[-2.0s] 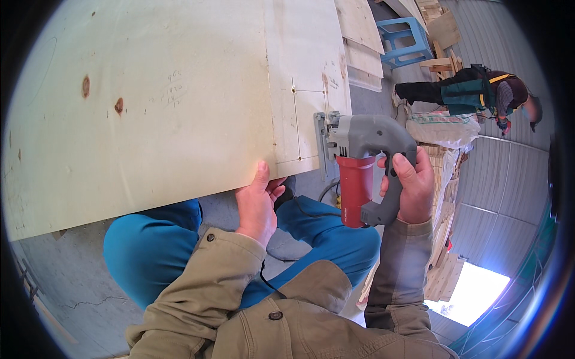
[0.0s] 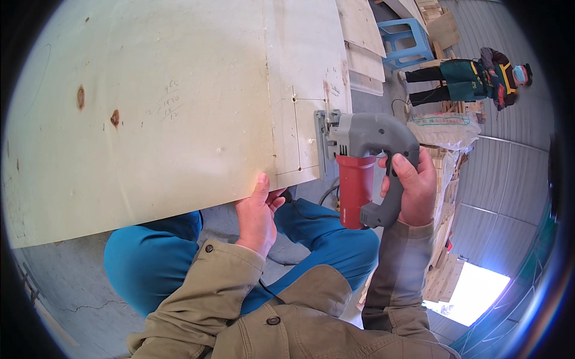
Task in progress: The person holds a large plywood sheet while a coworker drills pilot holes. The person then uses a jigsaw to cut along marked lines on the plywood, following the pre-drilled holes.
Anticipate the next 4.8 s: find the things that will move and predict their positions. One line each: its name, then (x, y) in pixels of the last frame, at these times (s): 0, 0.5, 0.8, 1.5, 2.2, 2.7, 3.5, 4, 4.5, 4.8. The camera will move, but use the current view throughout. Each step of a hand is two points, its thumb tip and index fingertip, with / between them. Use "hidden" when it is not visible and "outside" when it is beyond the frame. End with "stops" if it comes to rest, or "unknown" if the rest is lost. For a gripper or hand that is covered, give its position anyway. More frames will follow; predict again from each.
red and gray jigsaw: (366, 160) (365, 158) hidden hidden (365, 147) (365, 145) (365, 142) (366, 140) stops

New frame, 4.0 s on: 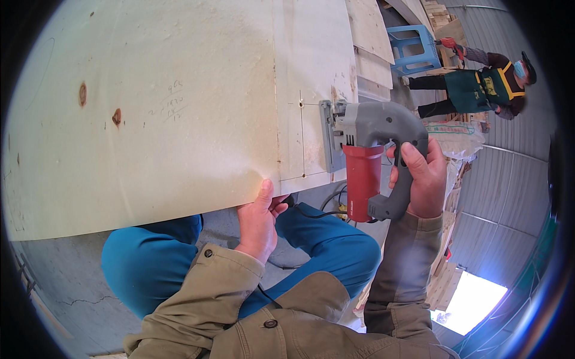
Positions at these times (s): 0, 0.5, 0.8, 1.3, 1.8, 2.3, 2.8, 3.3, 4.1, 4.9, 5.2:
red and gray jigsaw: (373, 150) (373, 148) (372, 146) (372, 142) (371, 144) (370, 145) (370, 146) (394, 161) (383, 250) (356, 243) (350, 238)
left hand: (264, 180)/(268, 175) (265, 180)/(268, 176) (265, 181)/(269, 176) (267, 182)/(269, 175) (264, 179)/(268, 174) (251, 178)/(266, 174) (251, 177)/(269, 173) (252, 176)/(267, 172) (217, 169)/(227, 162) (223, 169)/(234, 160) (224, 170)/(235, 160)
right hand: (408, 142)/(408, 141) (408, 140)/(408, 139) (408, 137)/(408, 136) (407, 134)/(407, 134) (397, 141)/(400, 132) (395, 142)/(395, 136) (395, 142)/(392, 139) (428, 163)/(419, 158) (405, 261)/(402, 252) (378, 256)/(379, 243) (371, 250)/(373, 238)

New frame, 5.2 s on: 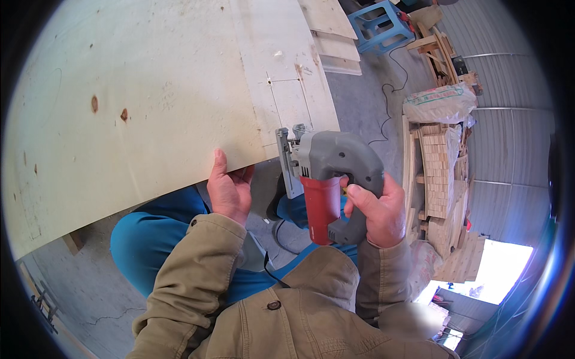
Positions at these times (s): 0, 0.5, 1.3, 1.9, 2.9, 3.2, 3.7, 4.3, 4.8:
red and gray jigsaw: (330, 180) (327, 177) (319, 170) (313, 173) (312, 171) (312, 169) (311, 166) (310, 164) (312, 173)
left hand: (216, 151)/(225, 143) (217, 151)/(226, 144) (221, 151)/(227, 146) (225, 150)/(233, 146) (225, 150)/(232, 147) (225, 150)/(232, 147) (233, 151)/(232, 148) stops
right hand: (352, 186)/(353, 178) (346, 187)/(349, 178) (335, 175)/(338, 168) (338, 169)/(336, 165) (333, 168)/(337, 168) (333, 167)/(337, 166) (333, 164)/(336, 162) (331, 165)/(334, 159) (332, 178)/(336, 170)

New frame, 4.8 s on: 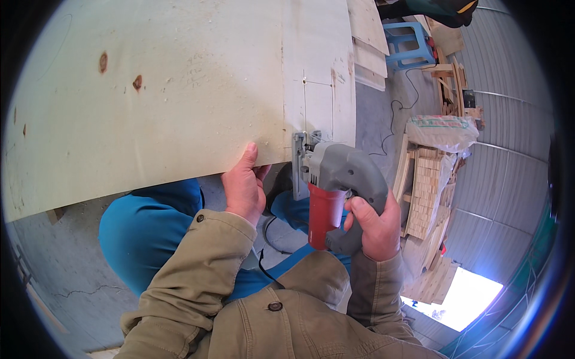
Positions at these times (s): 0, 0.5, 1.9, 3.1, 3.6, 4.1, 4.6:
red and gray jigsaw: (336, 188) (336, 188) (336, 187) (339, 185) (340, 186) (340, 178) (340, 173)
right hand: (357, 198)/(359, 190) (357, 199)/(359, 191) (356, 196)/(359, 189) (360, 201)/(363, 193) (359, 202)/(363, 192) (362, 191)/(364, 179) (362, 182)/(365, 173)

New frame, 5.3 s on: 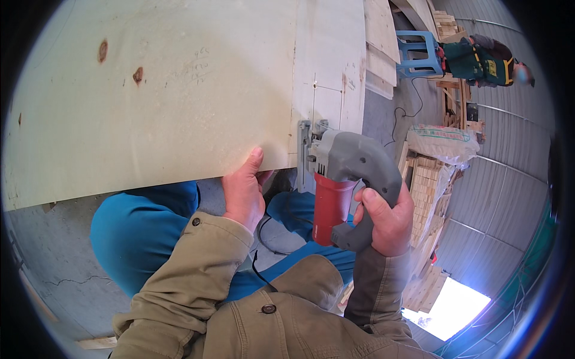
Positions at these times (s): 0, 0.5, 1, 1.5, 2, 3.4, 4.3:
red and gray jigsaw: (344, 181) (345, 178) (346, 172) (346, 167) (347, 162) (348, 149) (349, 140)
right hand: (369, 190)/(370, 179) (371, 185)/(371, 175) (372, 179)/(372, 170) (373, 172)/(374, 165) (372, 167)/(374, 159) (376, 151)/(376, 142) (378, 140)/(376, 134)

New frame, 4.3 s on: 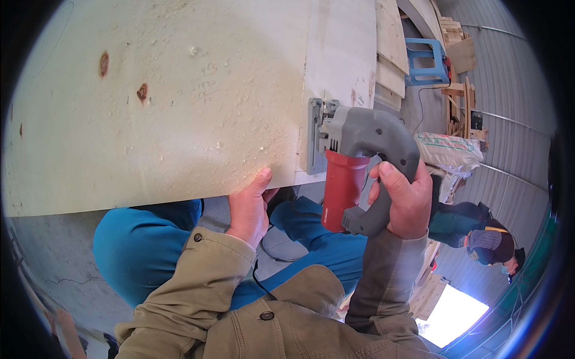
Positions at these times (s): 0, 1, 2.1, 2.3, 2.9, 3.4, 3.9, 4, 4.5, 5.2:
red and gray jigsaw: (358, 161) (359, 152) (353, 191) (352, 195) (353, 182) (355, 168) (358, 154) (358, 153) (354, 175) (358, 152)
right hand: (387, 163)/(386, 155) (388, 150)/(385, 144) (372, 201)/(374, 189) (369, 207)/(373, 191) (372, 194)/(373, 178) (376, 176)/(377, 163) (382, 158)/(379, 148) (383, 158)/(379, 149) (376, 185)/(376, 168) (381, 158)/(379, 146)

